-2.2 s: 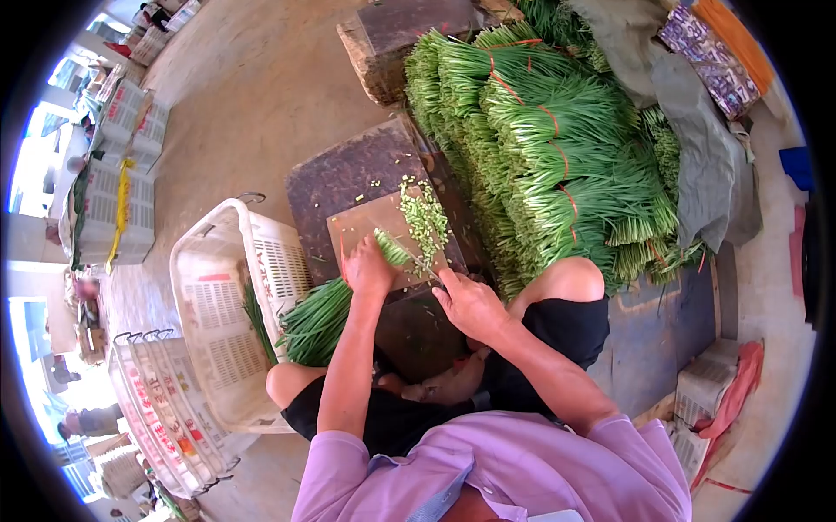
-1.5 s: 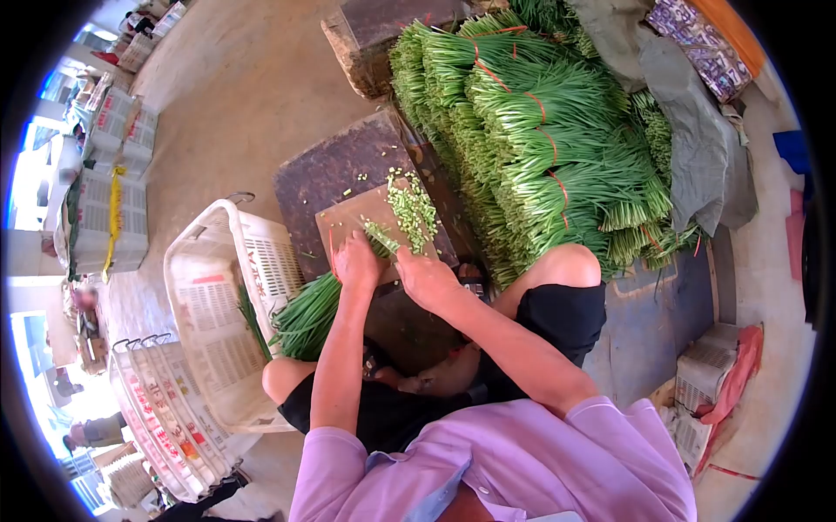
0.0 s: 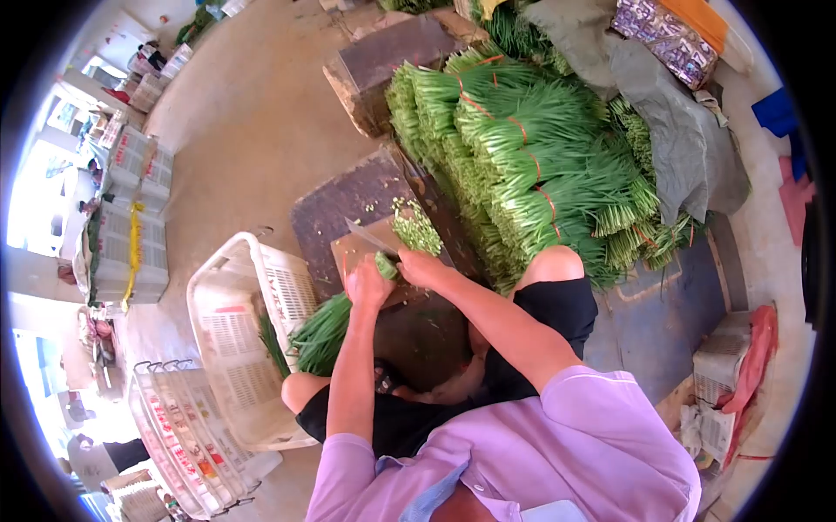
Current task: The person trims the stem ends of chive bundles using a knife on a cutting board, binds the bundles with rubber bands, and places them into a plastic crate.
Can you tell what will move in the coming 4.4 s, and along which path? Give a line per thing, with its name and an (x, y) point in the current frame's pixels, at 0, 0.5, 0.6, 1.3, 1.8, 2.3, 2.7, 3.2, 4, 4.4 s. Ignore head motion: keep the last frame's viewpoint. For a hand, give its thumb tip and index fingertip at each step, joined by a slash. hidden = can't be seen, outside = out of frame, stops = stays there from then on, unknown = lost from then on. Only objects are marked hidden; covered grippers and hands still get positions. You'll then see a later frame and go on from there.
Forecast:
chive bundle with red band: (338, 313) (312, 336) (289, 355) (308, 328) (330, 322) (321, 328) (320, 323) (332, 313) (328, 318) (316, 328)
left hand: (393, 284)/(377, 268) (324, 315)/(280, 291) (312, 344)/(249, 325) (315, 362)/(321, 344) (323, 330)/(330, 315) (312, 335)/(321, 318) (318, 335)/(321, 319) (338, 333)/(340, 320) (324, 334)/(327, 317) (313, 336)/(319, 320)
right hand: (399, 271)/(406, 265) (375, 308)/(377, 330) (356, 326)/(357, 367) (352, 383)/(334, 340) (345, 343)/(351, 329) (388, 415)/(390, 413) (343, 343)/(342, 337) (324, 307)/(331, 308) (348, 319)/(349, 323) (390, 375)/(394, 365)

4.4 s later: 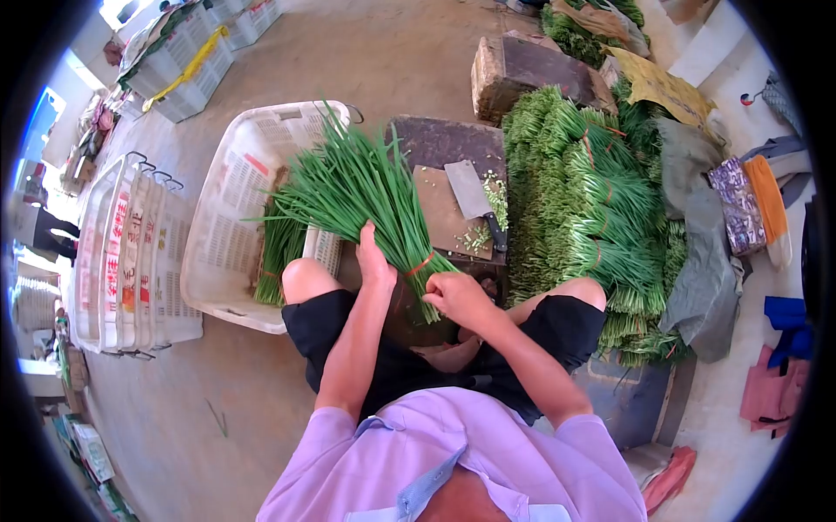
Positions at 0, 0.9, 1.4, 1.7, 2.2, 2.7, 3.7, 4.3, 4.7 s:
chive bundle with red band: (376, 215) (359, 216) (355, 217) (351, 216) (352, 216) (331, 213) (338, 219) (422, 208) (426, 213)
left hand: (370, 220)/(382, 210) (360, 223)/(364, 216) (352, 222)/(357, 216) (347, 220)/(352, 213) (348, 222)/(351, 215) (321, 217)/(329, 205) (327, 222)/(337, 208) (406, 231)/(404, 217) (399, 230)/(397, 218)
right hand: (426, 297)/(435, 290) (430, 291)/(433, 284) (438, 308)/(442, 304) (434, 299)/(439, 294) (430, 277)/(435, 275) (473, 356)/(478, 353) (429, 264)/(433, 267) (433, 216)/(453, 196) (446, 221)/(450, 205)

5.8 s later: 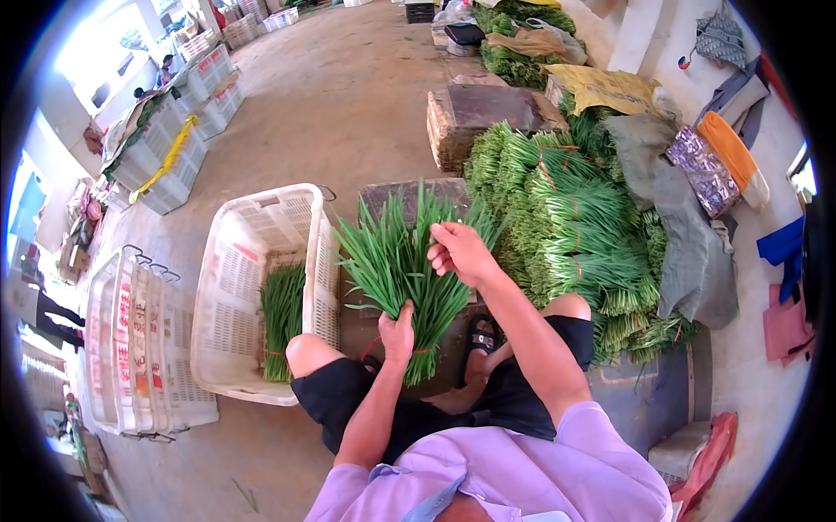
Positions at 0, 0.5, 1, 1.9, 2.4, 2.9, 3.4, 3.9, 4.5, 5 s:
left hand: (406, 301)/(407, 299) (401, 295)/(404, 294) (401, 297)/(402, 294) (380, 291)/(388, 280) (392, 293)/(388, 282) (396, 292)/(396, 283) (408, 297)/(401, 285) (414, 298)/(406, 282) (416, 300)/(408, 285) (419, 301)/(412, 286)
right hand: (432, 228)/(432, 239) (452, 223)/(443, 242) (421, 230)/(417, 221) (454, 327)/(453, 308) (416, 302)/(423, 283) (424, 303)/(425, 284) (418, 291)/(422, 296) (422, 252)/(422, 252) (420, 278)/(413, 265) (424, 283)/(422, 270)

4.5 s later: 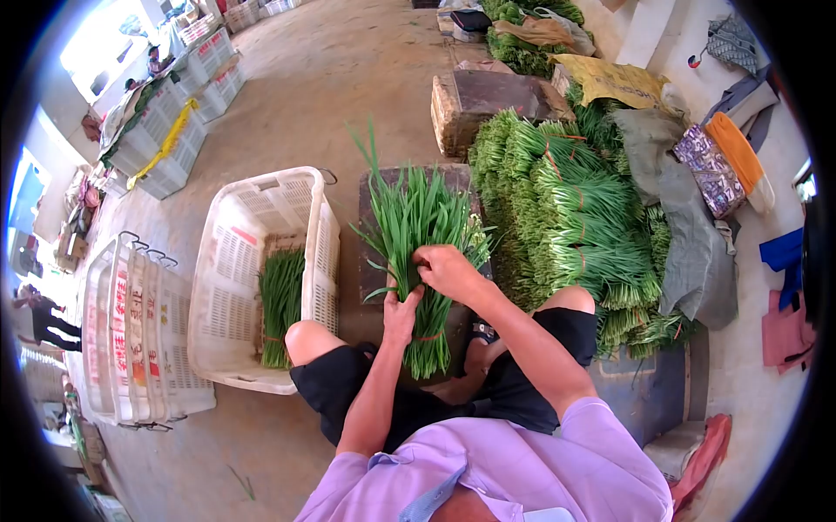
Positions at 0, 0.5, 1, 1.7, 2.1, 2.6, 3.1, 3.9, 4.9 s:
right hand: (423, 265)/(417, 252) (428, 271)/(426, 257) (417, 281)/(422, 284) (399, 267)/(389, 251) (402, 269)/(400, 252) (402, 271)/(401, 262) (406, 245)/(407, 243) (427, 305)/(423, 306) (438, 221)/(434, 235)

